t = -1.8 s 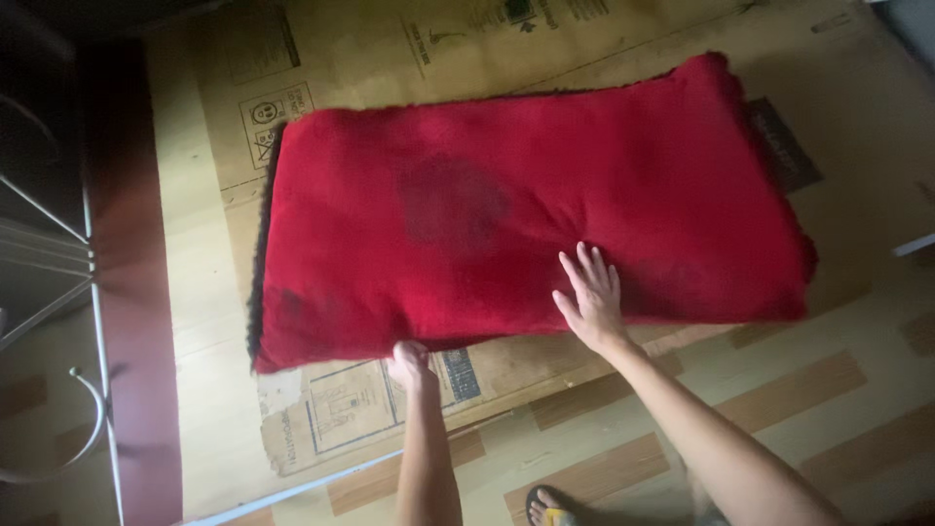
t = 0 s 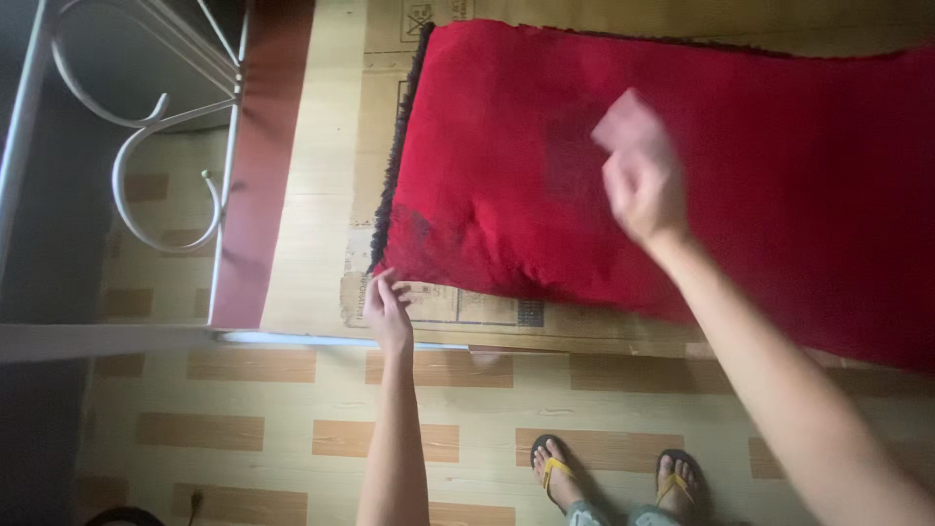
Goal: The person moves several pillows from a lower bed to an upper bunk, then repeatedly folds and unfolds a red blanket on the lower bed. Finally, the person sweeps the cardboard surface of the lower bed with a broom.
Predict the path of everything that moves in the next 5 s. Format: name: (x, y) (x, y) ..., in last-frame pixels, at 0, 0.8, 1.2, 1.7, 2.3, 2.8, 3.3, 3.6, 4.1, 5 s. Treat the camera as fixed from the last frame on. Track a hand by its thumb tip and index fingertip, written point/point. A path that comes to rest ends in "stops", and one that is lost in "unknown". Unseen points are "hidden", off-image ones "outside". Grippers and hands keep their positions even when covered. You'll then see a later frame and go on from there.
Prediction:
red pillow with dark fringe: (665, 183) (632, 188) stops
left hand: (384, 275)/(398, 266) (424, 246)/(418, 226) (400, 236)/(394, 216) (491, 187)/(444, 159) (496, 189)/(446, 158) (487, 197)/(440, 159) (483, 197)/(441, 170) (405, 263)/(409, 247) (402, 273)/(397, 251) (531, 235)/(535, 195)
right hand: (614, 159)/(602, 132) (574, 110)/(572, 82) (440, 281)/(433, 281) (577, 92)/(605, 70) (571, 62)/(601, 52) (374, 207)/(375, 209) (410, 153)/(414, 146) (399, 201)/(396, 207) (414, 340)/(414, 334) (593, 181)/(583, 168)

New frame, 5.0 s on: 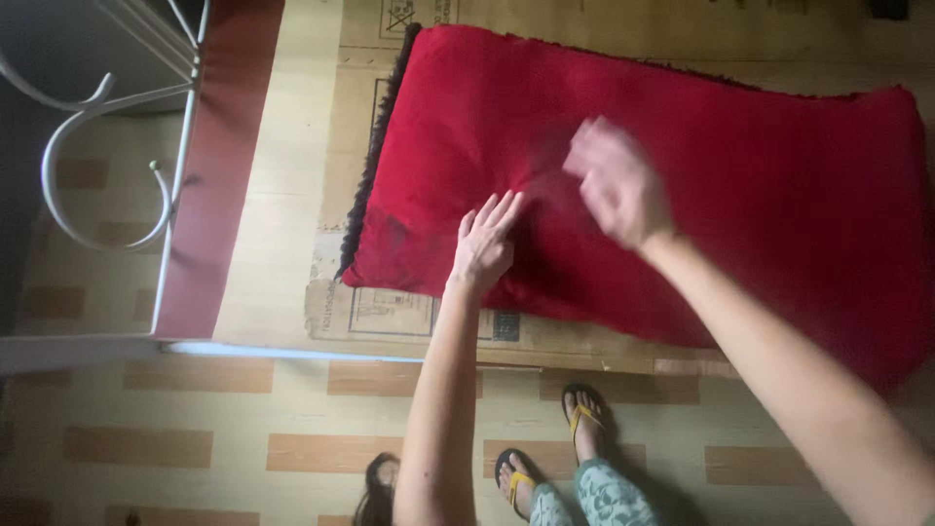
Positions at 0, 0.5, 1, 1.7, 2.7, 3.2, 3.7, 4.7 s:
left hand: (507, 236)/(515, 194) (524, 247)/(516, 207) (512, 246)/(512, 212) (535, 238)/(542, 210) (570, 259)/(584, 221) (675, 280)/(655, 228) (671, 300)/(630, 236) (591, 254)/(600, 243)
right hand: (584, 184)/(573, 169) (579, 332)/(570, 327) (577, 370)/(595, 373) (611, 336)/(614, 344) (730, 287)/(744, 254) (644, 241)/(649, 212) (842, 236)/(894, 226) (873, 205)/outside

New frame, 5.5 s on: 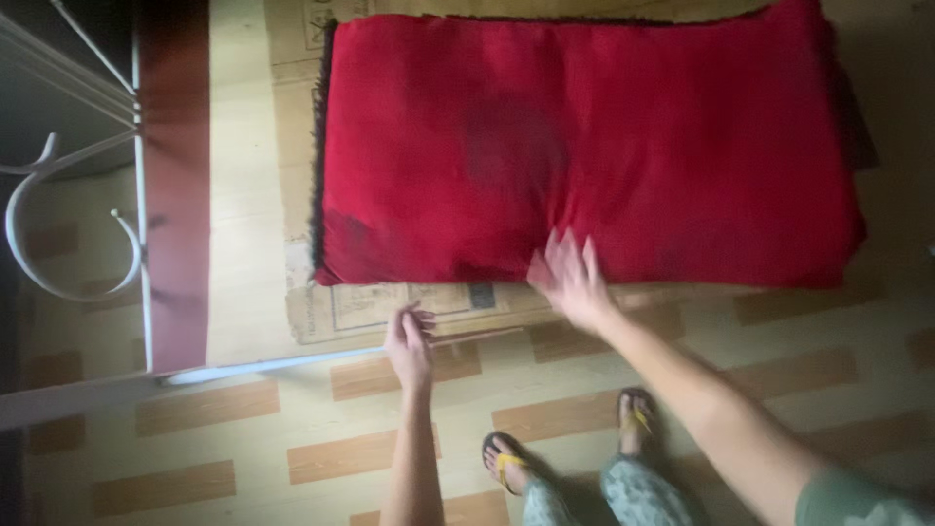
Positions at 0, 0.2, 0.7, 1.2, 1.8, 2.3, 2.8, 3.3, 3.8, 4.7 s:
left hand: (409, 317)/(421, 307) (413, 316)/(424, 305) (402, 318)/(414, 307) (404, 319)/(416, 308) (405, 316)/(416, 305) (415, 310)/(428, 299) (462, 300)/(463, 289) (474, 243)/(476, 252) (459, 307)/(432, 301) (431, 310)/(426, 301)
right hand: (560, 282)/(538, 243) (542, 354)/(531, 342) (531, 315)/(503, 271) (529, 185)/(520, 160) (491, 290)/(479, 292) (562, 280)/(574, 291) (568, 265)/(564, 267) (515, 237)/(506, 187) (521, 243)/(505, 184) (541, 302)/(519, 285)

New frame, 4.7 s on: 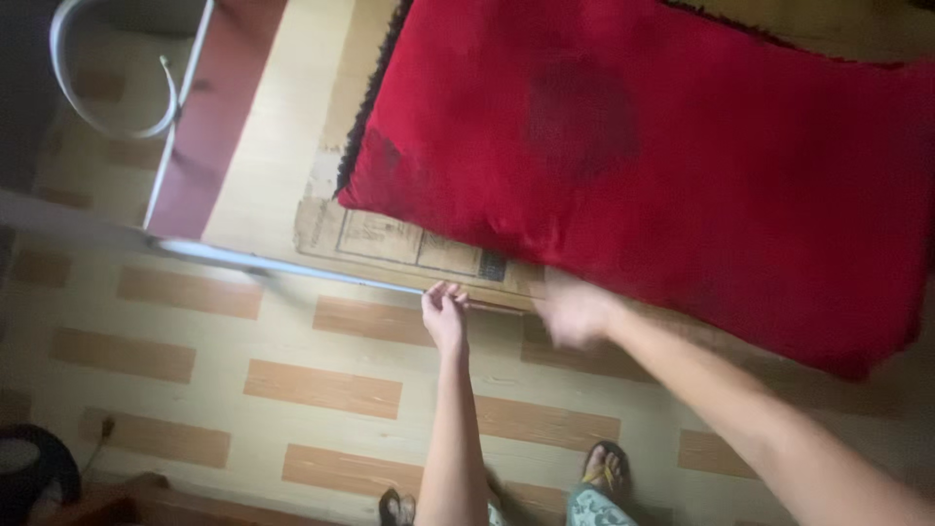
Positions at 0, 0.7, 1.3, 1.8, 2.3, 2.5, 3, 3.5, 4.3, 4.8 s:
red pillow with dark fringe: (636, 161) (636, 161) (671, 180) (799, 255) (811, 428) (684, 368) (663, 284) (651, 281) stops
left hand: (442, 291)/(440, 281) (488, 291)/(485, 279) (492, 253)/(494, 251) (542, 265)/(551, 278) (602, 168)/(615, 177) (575, 223)/(556, 178) (606, 273)/(581, 217) (605, 273)/(583, 217) (601, 265)/(579, 215) (552, 227)/(513, 167)
right hand: (557, 328)/(540, 302) (577, 321)/(563, 319) (688, 325)/(662, 310) (816, 332)/(805, 329) outside (799, 261)/(806, 257) (660, 283)/(664, 247) (854, 262)/(883, 238) (656, 309)/(650, 270) (586, 198)/(578, 162)

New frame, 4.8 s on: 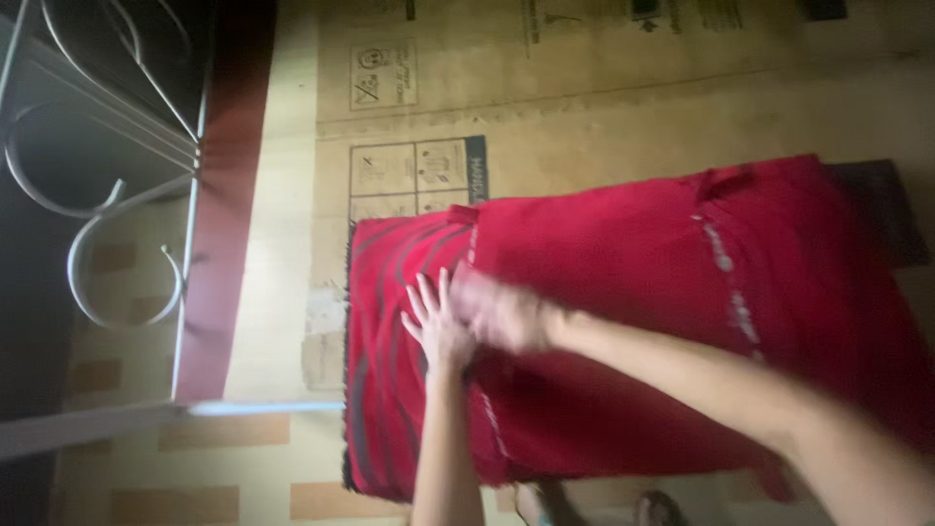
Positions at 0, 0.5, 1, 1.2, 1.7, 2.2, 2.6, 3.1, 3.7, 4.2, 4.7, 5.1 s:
red pillow with dark fringe: (614, 329) (614, 329) (614, 329) (614, 329) (614, 329) (614, 329) (614, 329) (614, 329) (614, 329) (614, 329) (537, 334) (549, 312)
left hand: (488, 310)/(438, 269) (493, 311)/(439, 273) (487, 299)/(422, 282) (486, 290)/(414, 277) (478, 287)/(410, 278) (484, 295)/(418, 279) (481, 298)/(417, 281) (486, 299)/(423, 283) (558, 291)/(517, 262) (629, 286)/(578, 252) (612, 271)/(559, 250) (614, 262)/(569, 257)
right hand: (502, 282)/(484, 254) (494, 276)/(479, 248) (416, 284)/(399, 269) (439, 233)/(437, 235) (424, 226)/(426, 205) (388, 291)/(378, 271) (441, 285)/(429, 263) (493, 234)/(498, 215) (743, 211)/(752, 192) (787, 190)/(793, 174) (691, 172)/(695, 159) (579, 229)/(580, 218)

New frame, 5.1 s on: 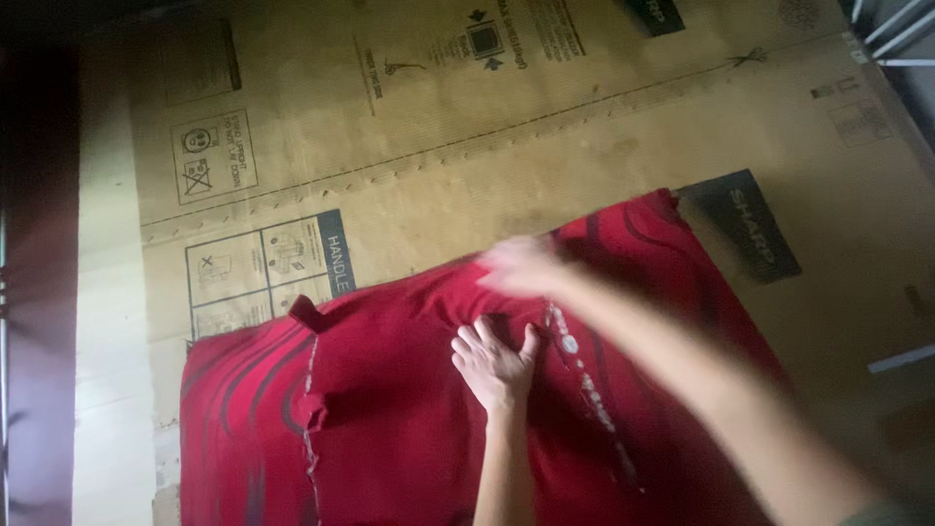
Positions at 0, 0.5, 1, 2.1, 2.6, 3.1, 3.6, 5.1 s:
red pillow with dark fringe: (467, 402) (467, 389) (472, 399) (504, 427) (528, 396) (523, 413) (469, 361) (520, 328)
left hand: (530, 328)/(482, 328) (524, 326)/(480, 329) (520, 329)/(472, 325) outside outside outside/(456, 505) (294, 412)/(293, 384) (424, 489)/(407, 448)
right hand: (494, 283)/(495, 267) (561, 278)/(552, 259) (643, 242)/(644, 234) (576, 424)/(577, 382) outside/(452, 507) (593, 488)/(583, 466) (583, 413)/(595, 387) outside

